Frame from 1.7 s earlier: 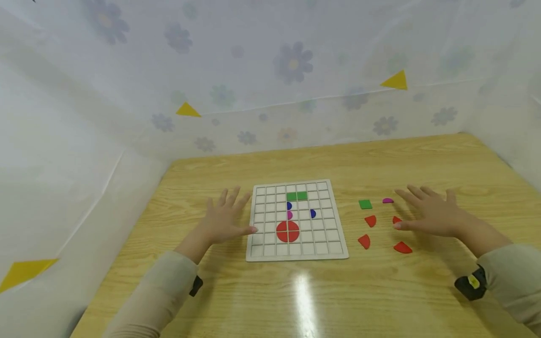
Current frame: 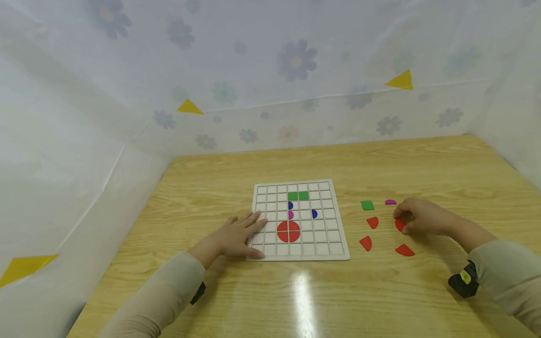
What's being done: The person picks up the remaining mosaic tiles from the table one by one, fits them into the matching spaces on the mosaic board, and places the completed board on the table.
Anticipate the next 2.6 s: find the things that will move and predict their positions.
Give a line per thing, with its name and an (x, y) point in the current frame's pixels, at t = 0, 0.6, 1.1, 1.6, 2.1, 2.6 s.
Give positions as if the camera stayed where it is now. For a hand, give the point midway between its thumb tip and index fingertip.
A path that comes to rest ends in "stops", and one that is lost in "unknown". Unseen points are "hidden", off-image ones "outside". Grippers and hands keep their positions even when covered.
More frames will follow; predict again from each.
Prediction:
red quarter-circle tile: (400, 224) (399, 225) (399, 226) (400, 226) (399, 228) (389, 221)

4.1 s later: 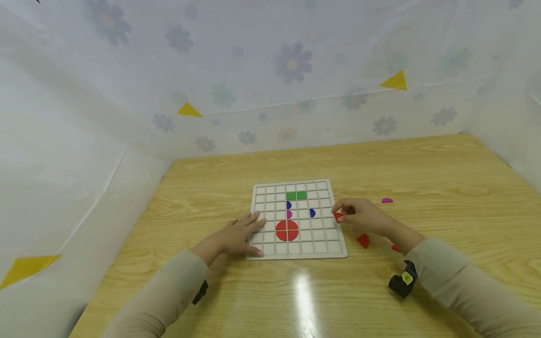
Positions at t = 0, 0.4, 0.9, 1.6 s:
red quarter-circle tile: (338, 217) (329, 219) (323, 220) (317, 222)
right hand: (338, 217) (330, 218) (322, 217) (316, 218)

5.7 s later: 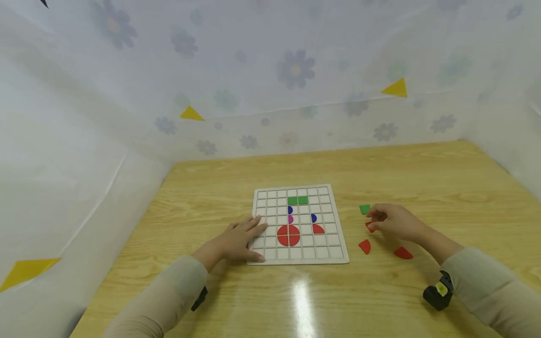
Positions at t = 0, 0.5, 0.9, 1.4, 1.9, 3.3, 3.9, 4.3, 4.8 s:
red quarter-circle tile: (370, 226) (370, 226) (370, 226) (370, 226) (371, 225) (364, 221) (358, 218) (352, 220) (345, 219)
right hand: (371, 222) (378, 221) (376, 225) (371, 226) (372, 228) (367, 219) (361, 219) (355, 219) (349, 218)

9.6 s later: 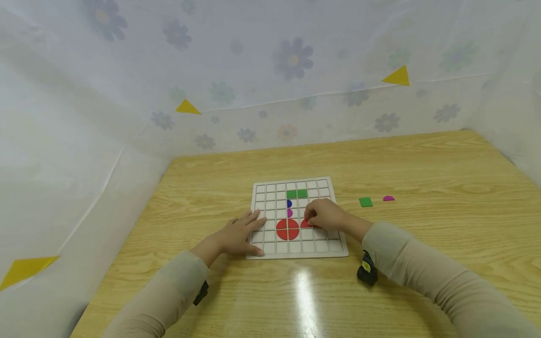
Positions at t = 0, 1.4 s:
right hand: (310, 222) (338, 221)

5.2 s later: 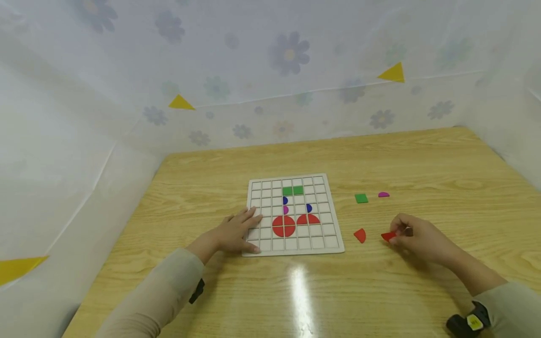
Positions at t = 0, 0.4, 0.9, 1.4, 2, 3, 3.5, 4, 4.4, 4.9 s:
red quarter-circle tile: (389, 236) (376, 228) (360, 226) (342, 229) (331, 228) (316, 229) stops
right hand: (393, 236) (380, 227) (364, 225) (346, 226) (334, 225) (319, 227) stops

